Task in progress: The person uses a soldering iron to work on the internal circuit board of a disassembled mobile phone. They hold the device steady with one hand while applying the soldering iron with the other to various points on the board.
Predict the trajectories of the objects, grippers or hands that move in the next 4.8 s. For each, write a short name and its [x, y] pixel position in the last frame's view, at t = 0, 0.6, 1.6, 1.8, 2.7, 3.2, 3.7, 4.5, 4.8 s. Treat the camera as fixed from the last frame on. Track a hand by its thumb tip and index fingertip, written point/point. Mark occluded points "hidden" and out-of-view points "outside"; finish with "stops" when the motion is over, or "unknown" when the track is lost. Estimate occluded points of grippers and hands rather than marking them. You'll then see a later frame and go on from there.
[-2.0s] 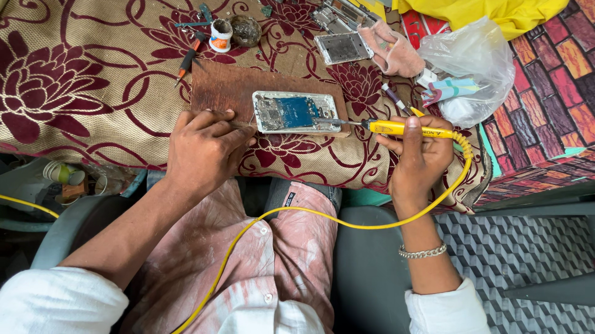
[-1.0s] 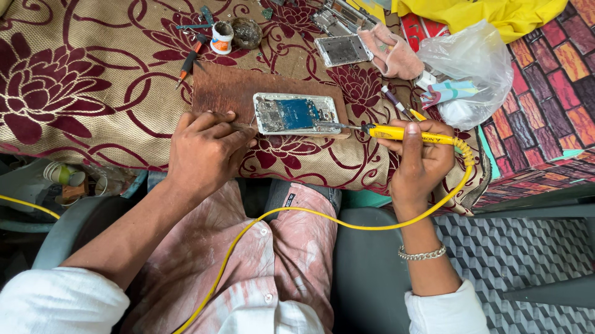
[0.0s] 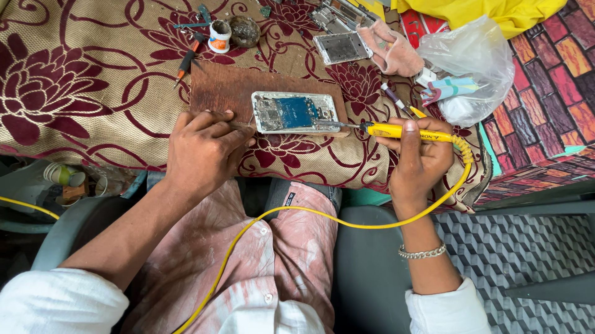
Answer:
yellow soldering iron: [390, 131] [383, 134] [384, 131] [383, 132] [377, 136] [388, 127] stops
right hand: [411, 123]/[415, 121] [401, 129]/[407, 127] [405, 125]/[410, 123] [403, 125]/[409, 124] [391, 136]/[404, 131] [409, 123]/[413, 120] stops

